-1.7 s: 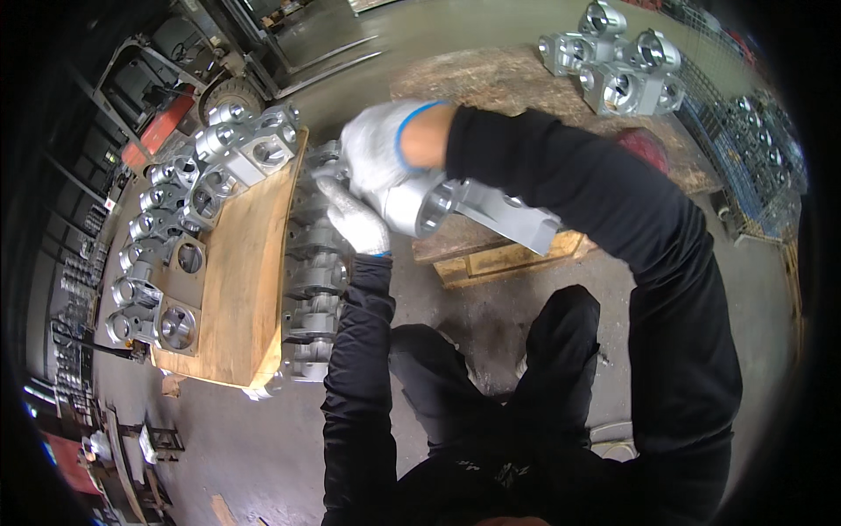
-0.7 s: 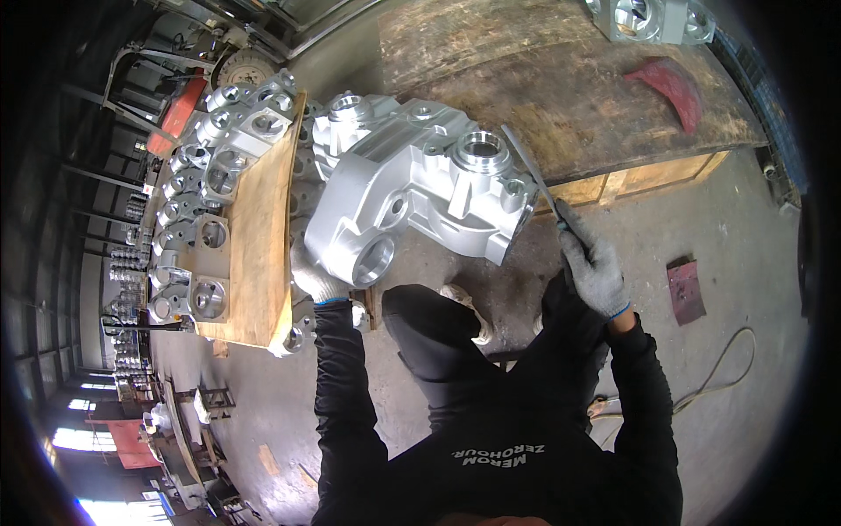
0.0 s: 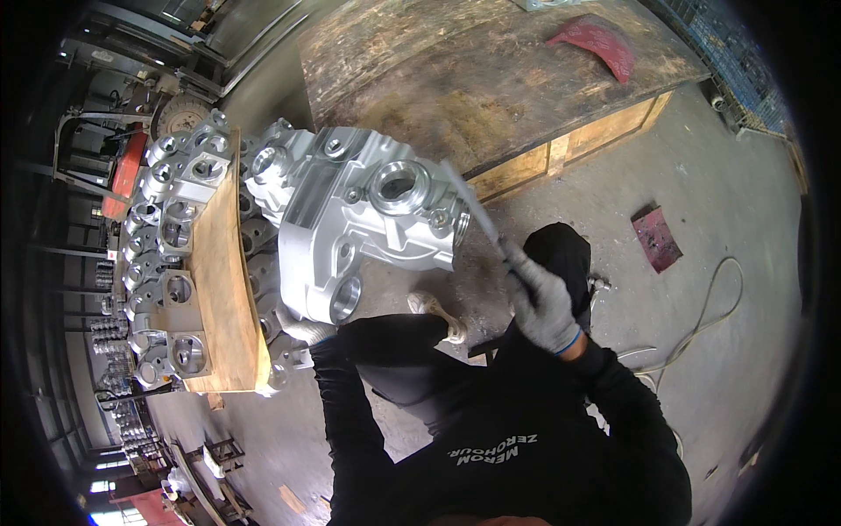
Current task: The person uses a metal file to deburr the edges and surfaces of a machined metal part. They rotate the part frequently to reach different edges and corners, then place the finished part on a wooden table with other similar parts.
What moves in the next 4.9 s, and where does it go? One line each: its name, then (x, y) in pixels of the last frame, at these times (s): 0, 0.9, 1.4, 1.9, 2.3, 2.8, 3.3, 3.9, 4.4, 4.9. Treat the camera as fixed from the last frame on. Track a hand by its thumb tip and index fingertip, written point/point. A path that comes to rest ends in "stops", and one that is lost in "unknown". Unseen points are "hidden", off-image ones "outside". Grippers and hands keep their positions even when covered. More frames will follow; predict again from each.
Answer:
machined silver metal housing: (352, 210) (353, 213) (348, 217) (346, 219) (343, 219) (341, 224) stops
metal file with dark handle: (486, 224) (460, 200) (451, 204) (475, 222) (464, 197) (479, 218) (485, 202) (505, 211) (486, 202) (504, 213)
left hand: (276, 303)/(281, 282) (285, 306)/(292, 286) (285, 308)/(290, 288) (284, 309)/(290, 289) (283, 310)/(289, 290) (281, 308)/(286, 292) (281, 313)/(286, 295) (289, 313)/(285, 302) (282, 316)/(286, 299) (281, 316)/(285, 300)
right hand: (518, 276)/(509, 240) (485, 273)/(481, 231) (477, 271)/(473, 234) (491, 263)/(486, 223) (492, 250)/(481, 211) (497, 245)/(489, 215) (538, 249)/(521, 223) (550, 247)/(530, 216) (547, 248)/(526, 219) (540, 245)/(520, 217)

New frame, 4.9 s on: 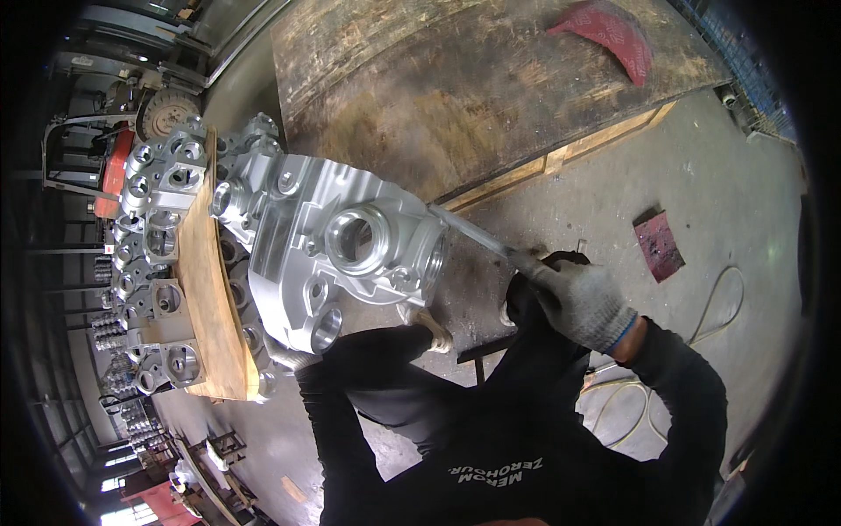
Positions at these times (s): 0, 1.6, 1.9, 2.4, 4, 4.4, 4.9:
machined silver metal housing: (321, 238) (317, 228) (324, 224) (335, 212) (312, 231) (301, 244) (295, 251)
metal file with dark handle: (489, 243) (454, 242) (455, 244) (483, 200) (216, 184) (209, 199) (203, 214)
left hand: (263, 332)/(266, 314) (261, 327)/(268, 305) (264, 323)/(270, 300) (277, 318)/(286, 301) (302, 310)/(314, 309) (297, 307)/(312, 317) (295, 307)/(309, 318)
right hand: (529, 281)/(507, 249) (460, 292)/(463, 261) (457, 286)/(462, 256) (470, 244)/(478, 189) (209, 187)/(217, 179) (207, 197)/(215, 189) (204, 212)/(209, 205)

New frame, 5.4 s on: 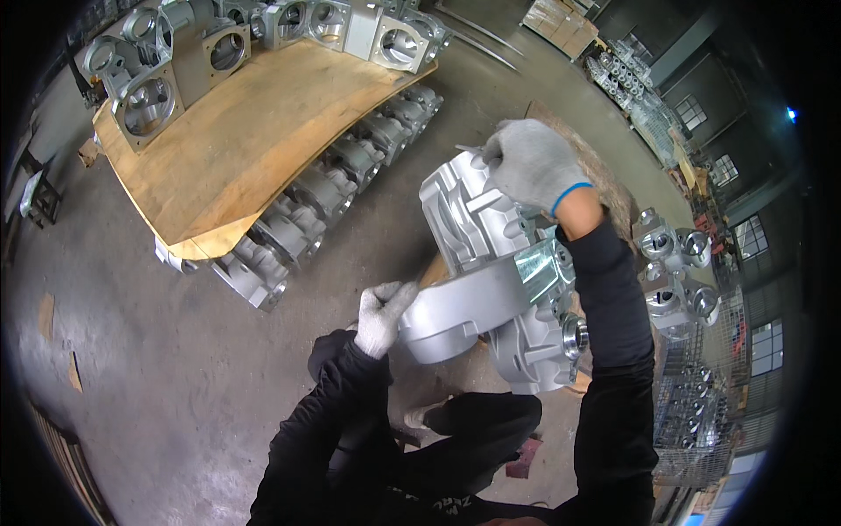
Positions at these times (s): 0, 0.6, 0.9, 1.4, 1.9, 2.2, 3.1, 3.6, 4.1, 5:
metal file with dark handle: (481, 151) (450, 165) (530, 138) (533, 151) (535, 162) (539, 175) hidden hidden (580, 246) (590, 293)
left hand: (413, 286)/(406, 312) (413, 287)/(410, 307) (392, 282)/(389, 296) (382, 285)/(373, 294) (383, 285)/(376, 296) (381, 285)/(378, 296) (384, 274)/(385, 292) (383, 274)/(391, 286) (379, 271)/(385, 285) (371, 268)/(386, 272)
right hand: (488, 159)/(489, 158) (455, 181)/(457, 177) (541, 150)/(536, 145) (529, 152)/(532, 153) (544, 159)/(546, 166) (550, 176)/(552, 185) (558, 209)/(564, 213) (581, 224)/(586, 218) (586, 253)/(584, 247) (591, 299)/(587, 295)

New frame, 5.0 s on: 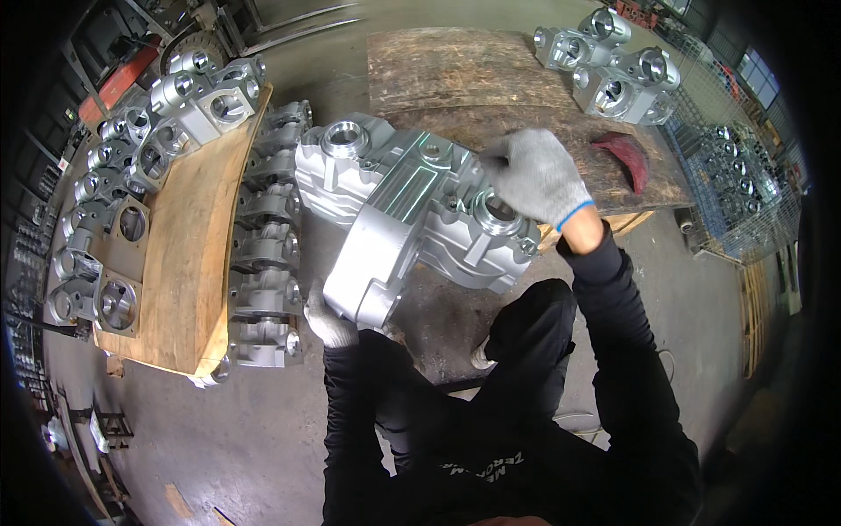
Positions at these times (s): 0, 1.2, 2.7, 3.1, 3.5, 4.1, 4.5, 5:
machined silver metal housing: (407, 213) (401, 214) (397, 193) (374, 219) (383, 216) (413, 206) (447, 147) (449, 139)
metal file with dark handle: (484, 158) (505, 173) (543, 198) (540, 233) (526, 220) (557, 196) (595, 198) (576, 181)
left hand: (312, 283)/(327, 276) (310, 285)/(318, 275) (286, 247)/(301, 232) (295, 288)/(307, 269) (305, 291)/(320, 274) (316, 258)/(342, 265) (388, 69)/(378, 95) (381, 46)/(385, 51)
right hand: (486, 162)/(486, 160) (514, 182)/(515, 179) (560, 208)/(547, 209) (547, 241)/(538, 234) (524, 213)/(520, 215) (580, 210)/(570, 197) (574, 226)/(571, 213) (544, 202)/(544, 194)

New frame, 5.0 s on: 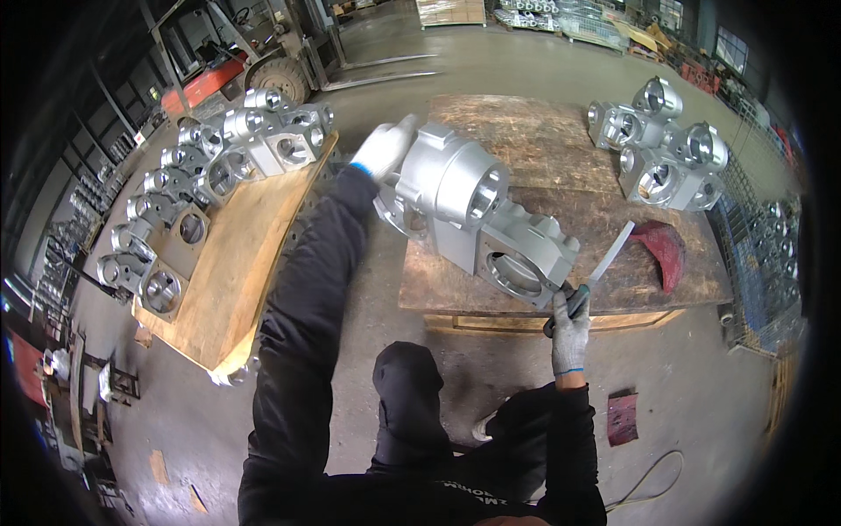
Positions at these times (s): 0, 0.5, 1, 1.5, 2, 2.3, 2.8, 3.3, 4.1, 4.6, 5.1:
machined silver metal housing: (470, 221) (464, 213) (473, 215) (457, 216) (455, 222) (454, 222) (452, 227) (456, 225) (428, 252) (437, 257) (470, 220)
metal file with dark handle: (595, 274) (637, 262) (517, 138) (482, 129) (418, 128) (421, 131) (410, 145) (486, 125) (392, 210) (345, 211) (613, 262)
left hand: (414, 125)/(420, 128) (427, 126)/(443, 119) (433, 117)/(434, 111) (418, 154)/(432, 157) (423, 154)/(439, 165) (422, 153)/(434, 158) (383, 179)/(385, 180) (413, 150)/(424, 158) (343, 256)/(370, 253) (344, 225)/(373, 219) (401, 139)/(411, 152)
right hand: (557, 293)/(561, 283) (591, 280)/(603, 266) (554, 185)/(550, 150) (513, 140)/(498, 128) (456, 129)/(451, 126) (465, 134)/(460, 132) (429, 143)/(442, 133) (505, 136)/(498, 120) (417, 214)/(414, 205) (369, 222)/(380, 205) (566, 281)/(581, 286)

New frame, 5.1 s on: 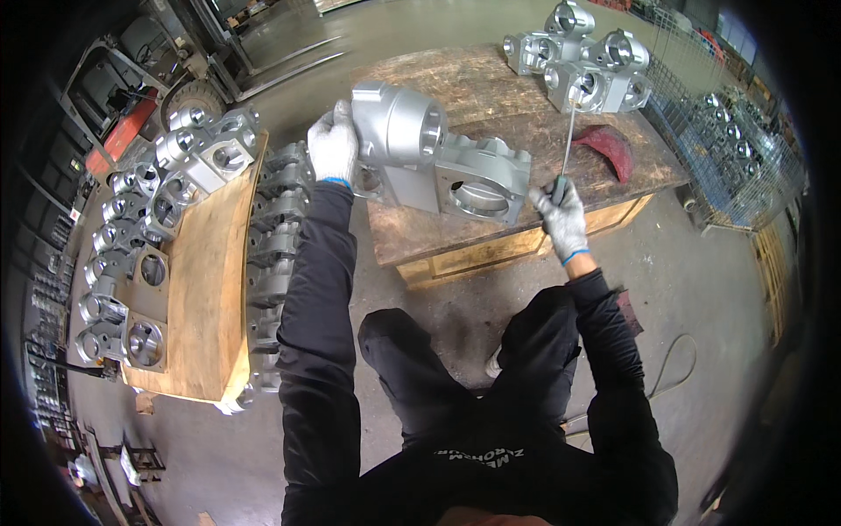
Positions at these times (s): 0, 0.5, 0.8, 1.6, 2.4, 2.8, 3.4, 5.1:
machined silver metal housing: (423, 158) (417, 153) (426, 149) (474, 185) (486, 182) (471, 162) (462, 159) (457, 163)
metal file with dark handle: (566, 160) (562, 161) (552, 118) (604, 154) (456, 299) (426, 260) (408, 255) (411, 253)
left hand: (340, 100)/(352, 112) (298, 159)/(291, 162) (309, 186)/(324, 185) (361, 229)/(355, 221) (485, 95)/(463, 84) (436, 42)/(423, 53) (420, 38)/(408, 49) (421, 41)/(405, 50)
right hand: (529, 188)/(544, 191) (533, 175)/(535, 179) (525, 131)/(529, 138) (580, 171)/(580, 184) (470, 328)/(480, 325) (426, 277)/(431, 281) (411, 261)/(407, 275) (408, 263)/(406, 282)

